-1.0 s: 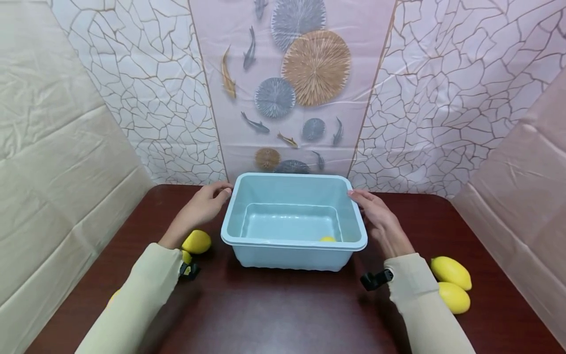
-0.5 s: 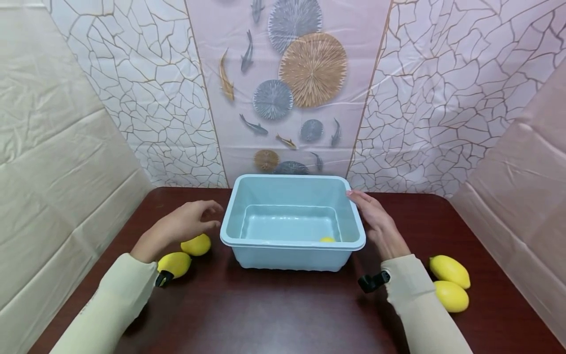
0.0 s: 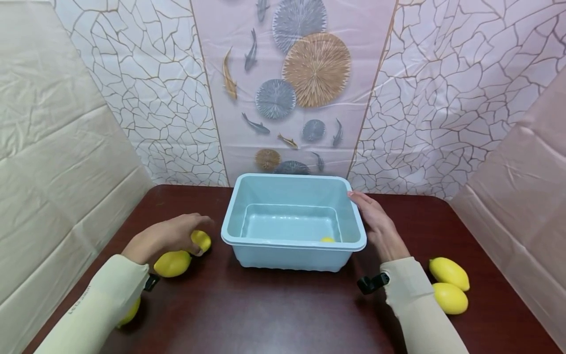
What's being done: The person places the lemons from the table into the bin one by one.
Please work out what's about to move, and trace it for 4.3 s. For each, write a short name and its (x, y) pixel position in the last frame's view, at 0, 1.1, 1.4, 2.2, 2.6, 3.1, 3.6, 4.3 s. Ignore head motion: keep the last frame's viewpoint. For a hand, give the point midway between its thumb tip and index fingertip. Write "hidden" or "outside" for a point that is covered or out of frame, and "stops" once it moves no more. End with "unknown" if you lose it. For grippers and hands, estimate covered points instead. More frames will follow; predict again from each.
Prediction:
yellow lemon: (198, 242) (198, 239) (199, 238) (205, 216) (203, 206) (205, 197) (207, 194) (216, 196)
left hand: (216, 238) (210, 240) (211, 239) (217, 216) (217, 206) (219, 195) (221, 191) (230, 195)

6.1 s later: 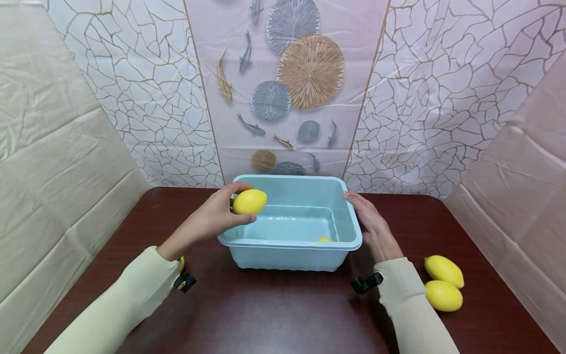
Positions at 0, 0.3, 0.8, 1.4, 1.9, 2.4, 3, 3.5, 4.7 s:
yellow lemon: (249, 203) (257, 207) (271, 216) (285, 228) (293, 236) (291, 239) hidden hidden hidden
left hand: (260, 203) (268, 210) (280, 220) (292, 229) (295, 236) (297, 243) (297, 243) (299, 242) (278, 198)

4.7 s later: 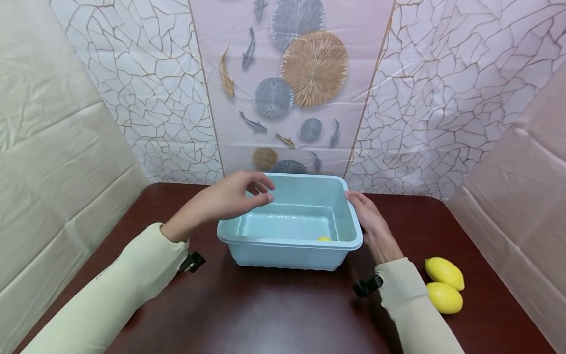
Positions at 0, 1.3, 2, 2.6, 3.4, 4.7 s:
yellow lemon: (167, 257) (167, 257) (167, 257) (172, 264) (181, 260) (186, 249)
left hand: (279, 196) (220, 212) (196, 250) (186, 261) (190, 262) (199, 251)

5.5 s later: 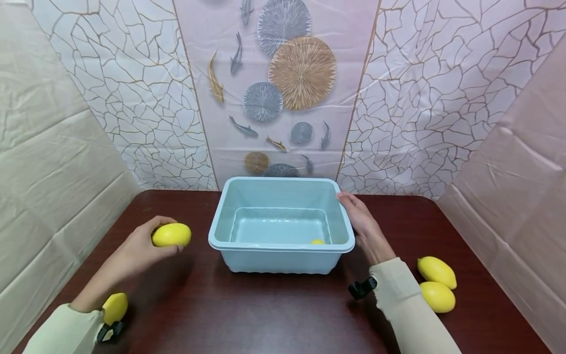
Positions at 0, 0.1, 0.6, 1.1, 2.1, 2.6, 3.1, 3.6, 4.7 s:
yellow lemon: (172, 235) (171, 233) (171, 227) (175, 218) (184, 211) (189, 207) (220, 201) (244, 205) (264, 217)
left hand: (187, 234) (186, 231) (187, 224) (190, 216) (198, 209) (204, 204) (231, 201) (257, 205) (275, 220)

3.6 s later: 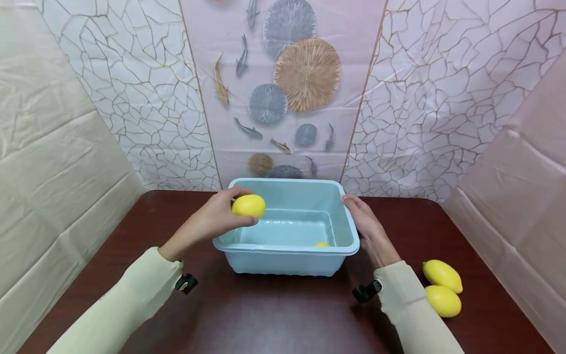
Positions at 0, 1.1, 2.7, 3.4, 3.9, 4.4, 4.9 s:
yellow lemon: (249, 206) (268, 218) (270, 239) (264, 239) (265, 240) (261, 242) (261, 242)
left hand: (261, 206) (279, 222) (269, 239) (268, 241) (276, 242) (283, 228) (267, 200)

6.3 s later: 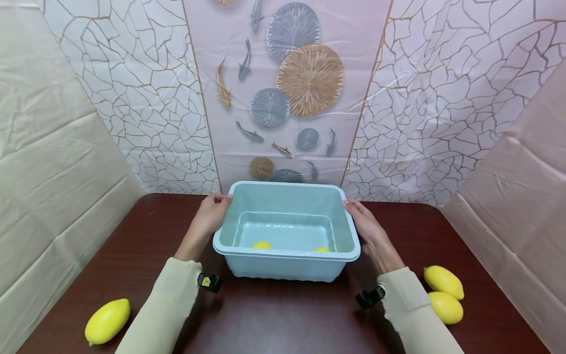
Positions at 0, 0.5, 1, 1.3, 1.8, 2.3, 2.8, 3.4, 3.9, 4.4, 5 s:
right hand: (347, 200) (346, 200) (346, 199) (347, 201) (349, 201) (362, 205) (391, 220) (419, 250) (424, 259) (434, 268) (435, 269)

